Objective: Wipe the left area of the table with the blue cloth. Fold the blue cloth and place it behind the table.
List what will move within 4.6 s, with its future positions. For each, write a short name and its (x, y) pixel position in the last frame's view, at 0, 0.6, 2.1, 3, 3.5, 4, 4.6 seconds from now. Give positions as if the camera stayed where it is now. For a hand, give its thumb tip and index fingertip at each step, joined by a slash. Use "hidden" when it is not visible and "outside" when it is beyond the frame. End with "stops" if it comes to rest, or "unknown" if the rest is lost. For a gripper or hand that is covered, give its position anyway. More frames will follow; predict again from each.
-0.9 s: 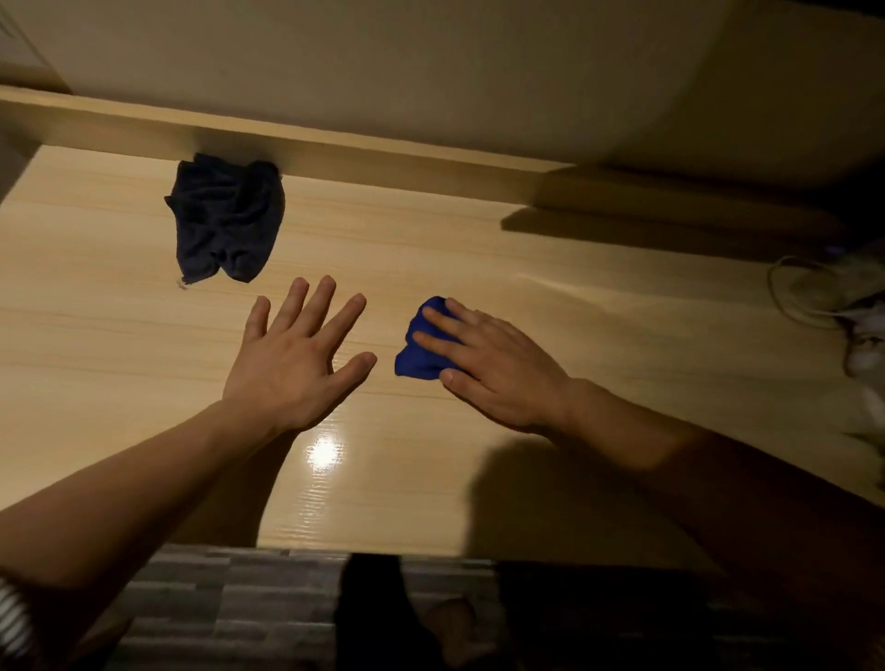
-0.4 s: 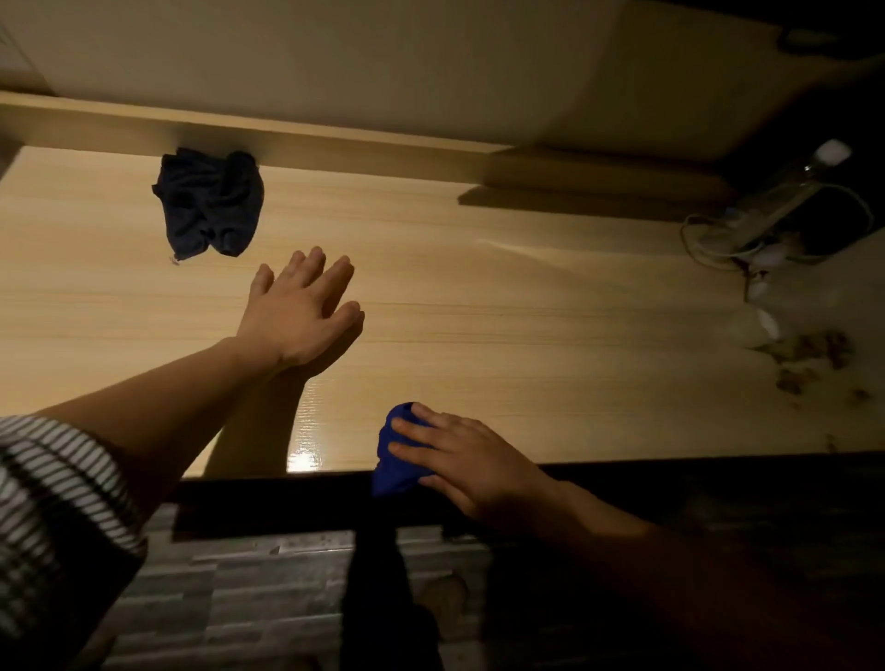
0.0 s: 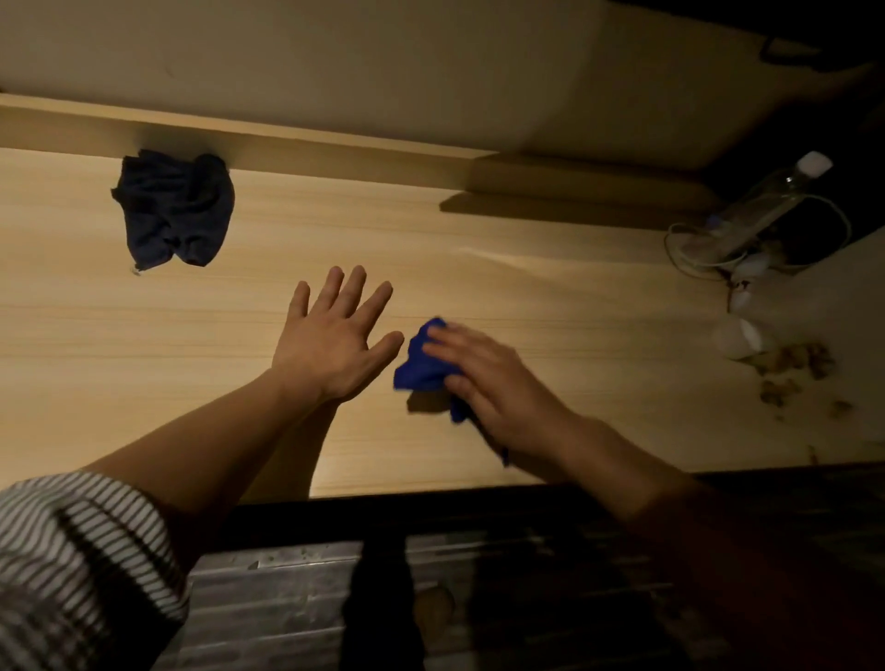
blue cloth: (431, 362) (442, 208) (373, 508) outside outside outside outside
left hand: (398, 327)/(384, 277) (396, 328)/(384, 277) (358, 447)/(379, 480) outside outside outside outside
right hand: (451, 376)/(432, 342) (444, 221)/(436, 199) (397, 544)/(378, 490) outside outside outside outside/(43, 161)

